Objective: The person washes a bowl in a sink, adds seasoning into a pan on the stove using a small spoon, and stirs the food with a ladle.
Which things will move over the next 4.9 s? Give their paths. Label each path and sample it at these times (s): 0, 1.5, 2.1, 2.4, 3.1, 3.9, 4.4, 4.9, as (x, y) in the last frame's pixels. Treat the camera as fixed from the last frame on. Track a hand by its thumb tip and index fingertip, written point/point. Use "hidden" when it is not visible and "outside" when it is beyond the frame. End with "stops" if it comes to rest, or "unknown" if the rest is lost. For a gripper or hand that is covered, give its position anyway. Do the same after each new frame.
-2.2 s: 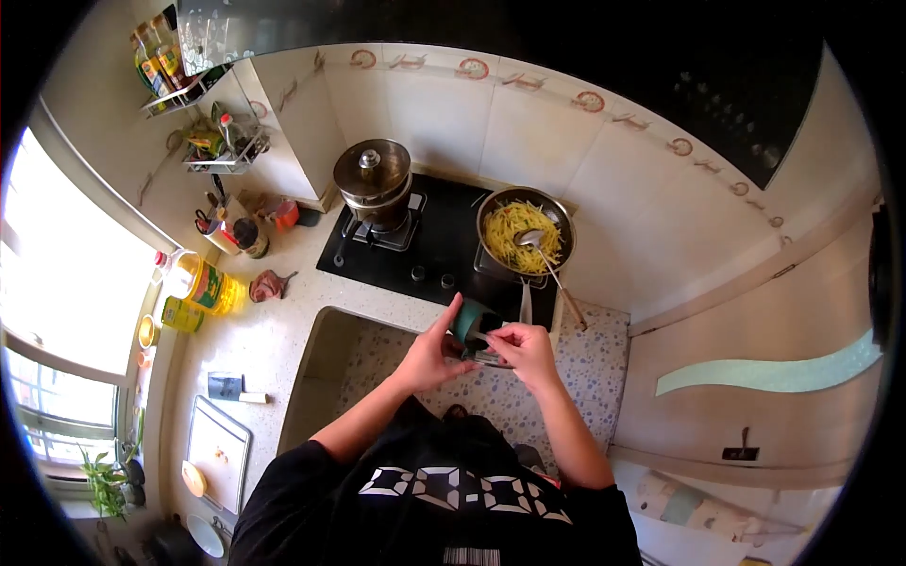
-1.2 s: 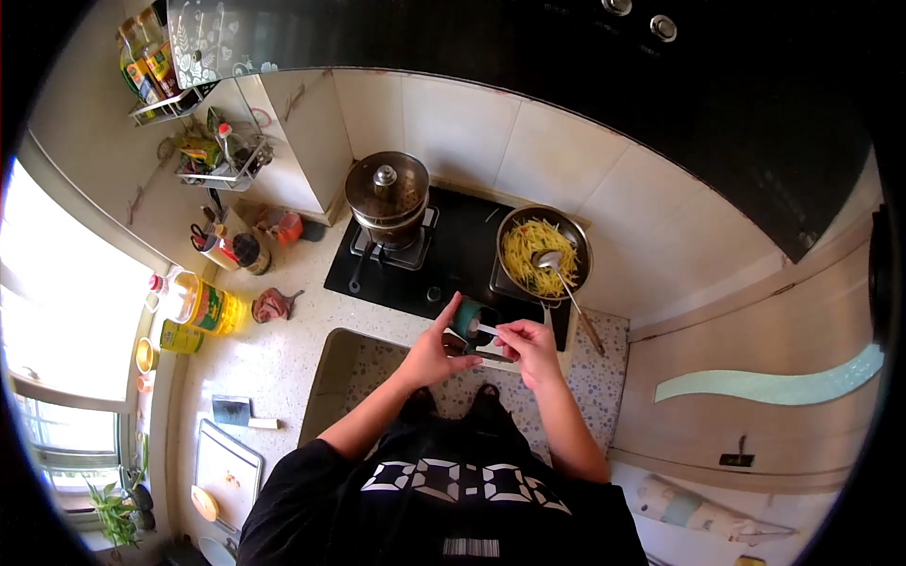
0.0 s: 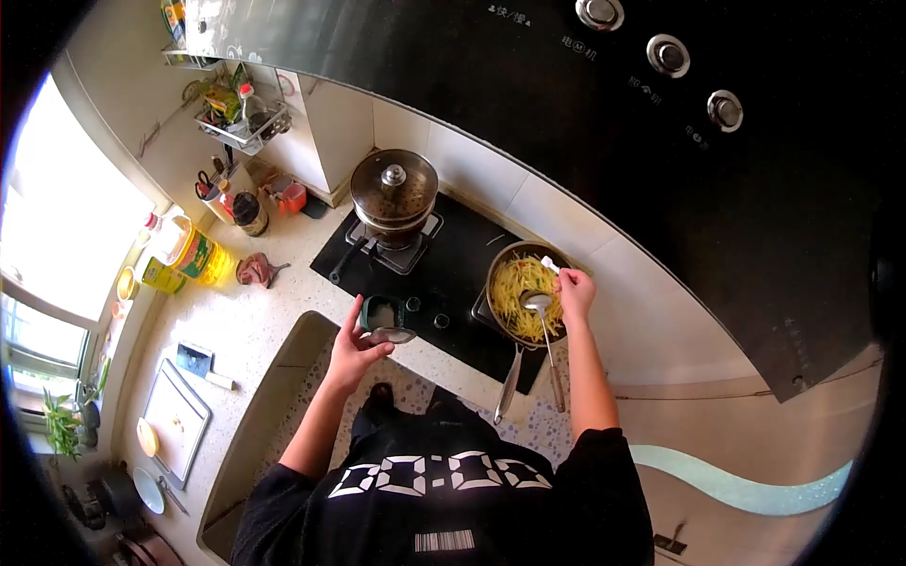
green seasoning container with lid: (382, 317) (403, 313) (418, 312) (439, 319) (463, 334) (450, 319) (438, 313) (437, 312)
small white spoon: (551, 266) (537, 308) (448, 326) (454, 329) (470, 343) (526, 323) (553, 324) (571, 321)
left hand: (390, 348)/(361, 297) (404, 347)/(385, 289) (424, 355)/(407, 282) (438, 362)/(428, 285) (456, 371)/(455, 298) (447, 352)/(439, 291) (435, 345)/(422, 289) (435, 342)/(418, 287)
right hand: (563, 269)/(562, 271) (542, 317)/(545, 316) (475, 333)/(476, 332) (468, 334)/(469, 331) (477, 344)/(475, 343) (547, 336)/(545, 335) (564, 334)/(562, 333) (577, 328)/(578, 326)

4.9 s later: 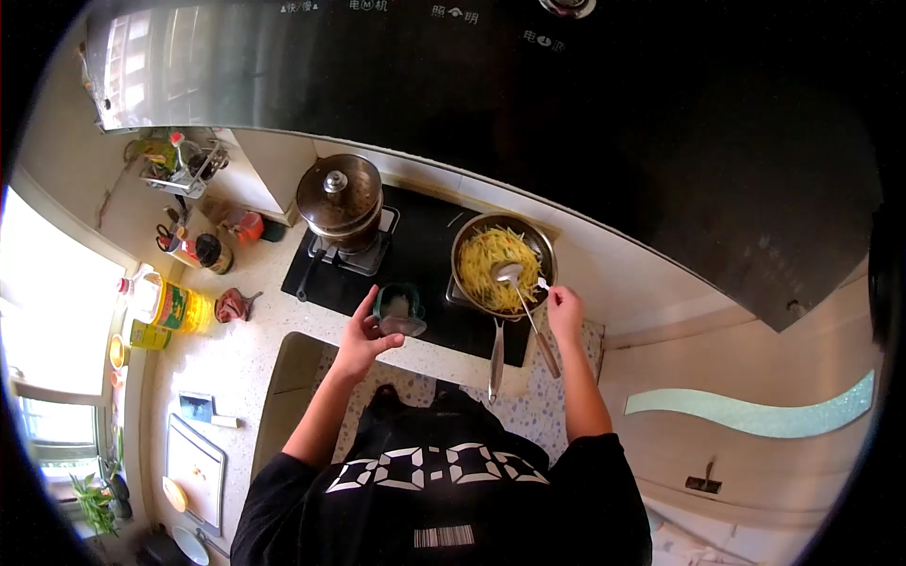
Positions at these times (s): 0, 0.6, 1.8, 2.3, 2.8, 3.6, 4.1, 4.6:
green seasoning container with lid: (399, 307) (387, 313) (260, 320) (252, 258) (264, 230) stops
small white spoon: (544, 284) (530, 241) hidden hidden hidden hidden hidden hidden
left hand: (403, 337)/(376, 286) (394, 346)/(364, 295) (257, 335)/(250, 319) (244, 265)/(241, 266) (255, 231)/(256, 235) (246, 232)/(250, 230) (284, 274)/(288, 251) (489, 366)/(486, 361)
right hand: (551, 290)/(552, 288) (536, 248)/(537, 243) (366, 359)/(362, 355) (366, 355)/(362, 354) (353, 357)/(354, 355) (366, 353)/(364, 351) (482, 356)/(489, 359) (532, 354)/(546, 339)

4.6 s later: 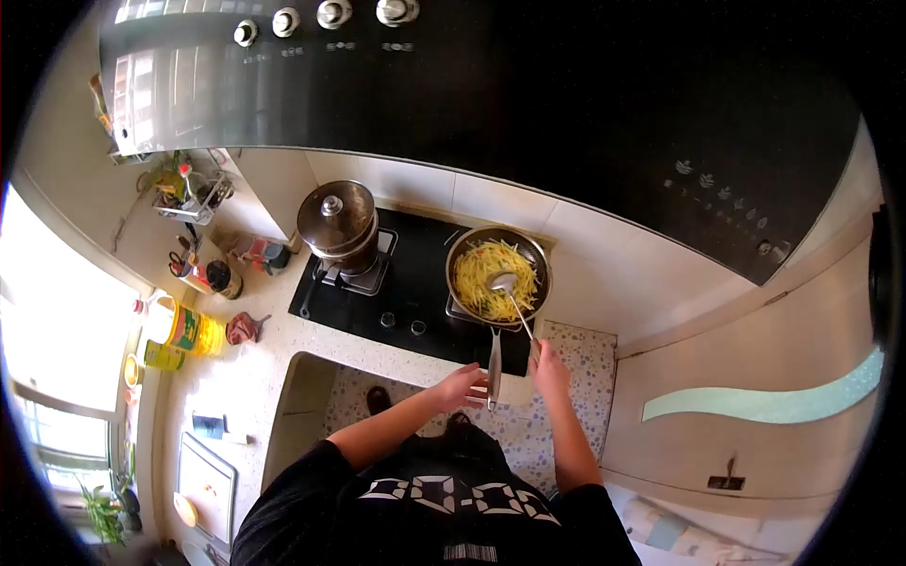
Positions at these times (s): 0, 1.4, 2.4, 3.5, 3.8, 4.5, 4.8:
metal ladle with wooden handle: (521, 314) (527, 321) (527, 309) (523, 337) (526, 333) (534, 340) (543, 344)
steel frying pan with potato strips: (497, 276) (497, 276) (498, 276) (481, 295) (490, 262) (492, 285) (497, 273)
left hand: (484, 371)/(484, 368) (502, 364)/(500, 370) (498, 364)/(487, 371) (450, 395)/(436, 397) (471, 360)/(454, 365) (460, 384)/(441, 383) (472, 366)/(454, 367)
right hand: (531, 360)/(543, 344) (548, 351)/(552, 339) (540, 348)/(544, 336) (546, 389)/(550, 370) (546, 388)/(549, 371) (553, 392)/(557, 375) (559, 388)/(563, 372)

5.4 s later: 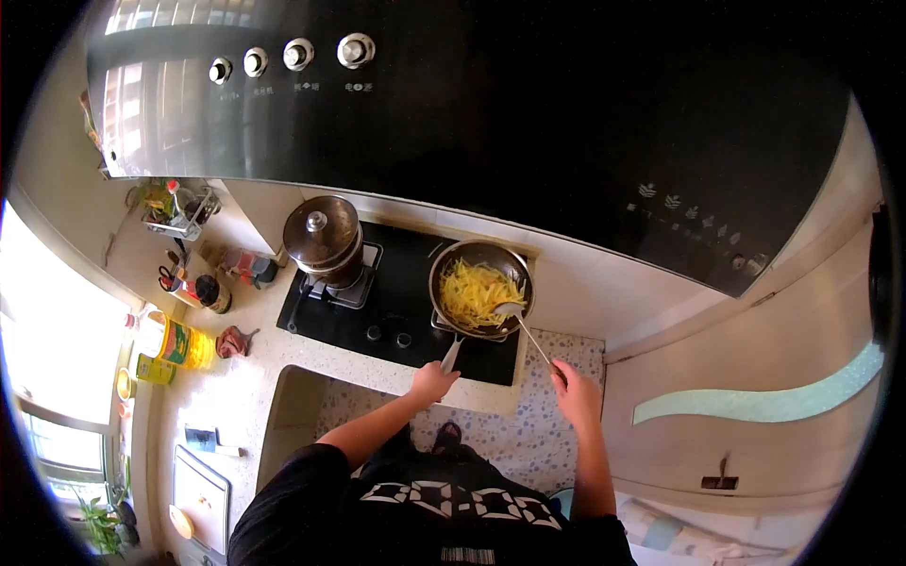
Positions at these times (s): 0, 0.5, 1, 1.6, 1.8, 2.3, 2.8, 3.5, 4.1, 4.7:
metal ladle with wooden handle: (532, 340) (488, 312) (513, 326) (507, 329) (506, 335) (490, 306) (504, 335) (521, 332) (510, 327) (497, 320)
right hand: (554, 376)/(557, 362) (505, 345)/(507, 330) (534, 362)/(537, 349) (530, 370)/(532, 356) (534, 367)/(536, 354) (499, 337)/(502, 328) (523, 365)/(525, 354) (540, 360)/(543, 348) (532, 359)/(533, 347) (513, 363)/(527, 352)

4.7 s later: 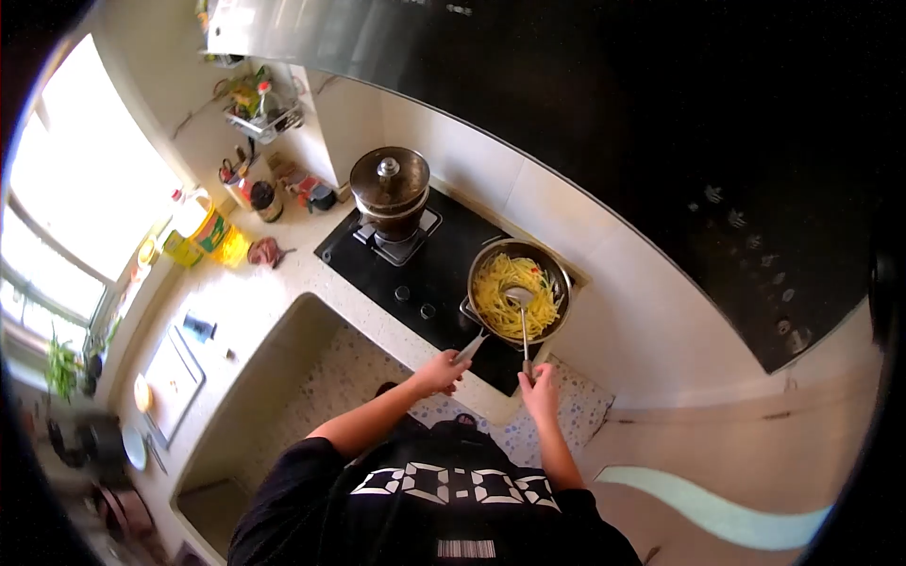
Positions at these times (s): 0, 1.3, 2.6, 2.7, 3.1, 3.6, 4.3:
metal ladle with wooden handle: (524, 327) (536, 316) (551, 309) (569, 315) (559, 293) (576, 322) (574, 329)
left hand: (471, 361)/(462, 360) (492, 383)/(479, 371) (494, 384)/(486, 385) (498, 384)/(488, 388) (499, 392)/(490, 389) (485, 389)/(479, 387) (479, 388)/(473, 388)
right hand: (521, 374)/(538, 369) (567, 358)/(567, 340) (585, 348)/(584, 330) (610, 354)/(608, 335) (587, 337)/(587, 320) (619, 353)/(615, 335) (611, 365)/(609, 348)

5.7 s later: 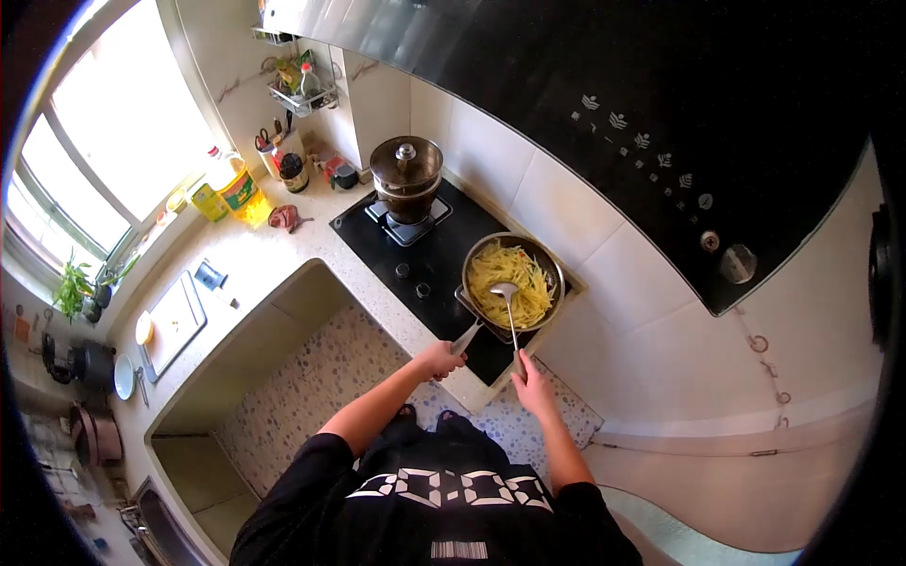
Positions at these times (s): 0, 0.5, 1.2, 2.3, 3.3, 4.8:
right hand: (514, 375)/(524, 349) (600, 519)/(622, 511) outside/(616, 552) (672, 565)/outside outside (520, 390)/(541, 372)

